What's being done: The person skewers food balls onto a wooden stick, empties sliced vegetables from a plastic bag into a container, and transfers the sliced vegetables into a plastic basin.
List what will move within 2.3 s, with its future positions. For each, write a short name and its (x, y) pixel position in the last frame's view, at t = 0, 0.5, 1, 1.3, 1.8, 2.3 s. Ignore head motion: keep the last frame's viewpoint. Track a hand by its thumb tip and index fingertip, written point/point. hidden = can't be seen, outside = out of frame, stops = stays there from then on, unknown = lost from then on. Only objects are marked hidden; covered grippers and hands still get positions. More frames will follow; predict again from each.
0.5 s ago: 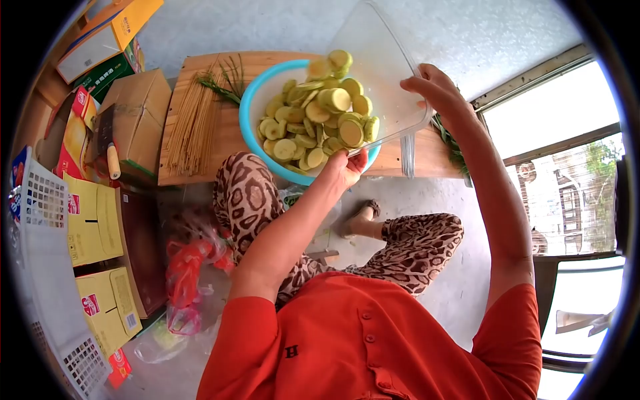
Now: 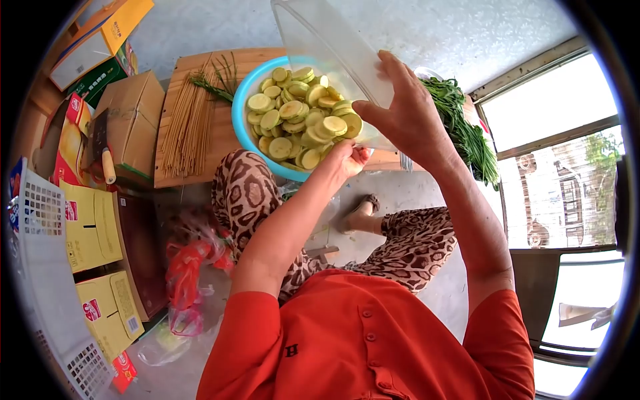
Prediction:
clear plastic container: (338, 68) (341, 62) (410, 88) (420, 107) (415, 97) (371, 73)
white basin with blue rim: (298, 118) (298, 118) (298, 118) (306, 118) (301, 126) (294, 143)
pile of zucchini slices: (300, 118) (300, 118) (300, 118) (308, 123) (309, 128) (305, 139)
left hand: (357, 137)/(361, 139) (396, 123)/(400, 127) (375, 147)/(378, 154) (351, 178)/(349, 161) (328, 192)/(338, 177) (306, 202)/(317, 189)
right hand: (361, 104)/(386, 55) (393, 128)/(413, 63) (475, 125)/(486, 106) (466, 155)/(462, 149) (456, 143)/(448, 141) (421, 98)/(409, 101)

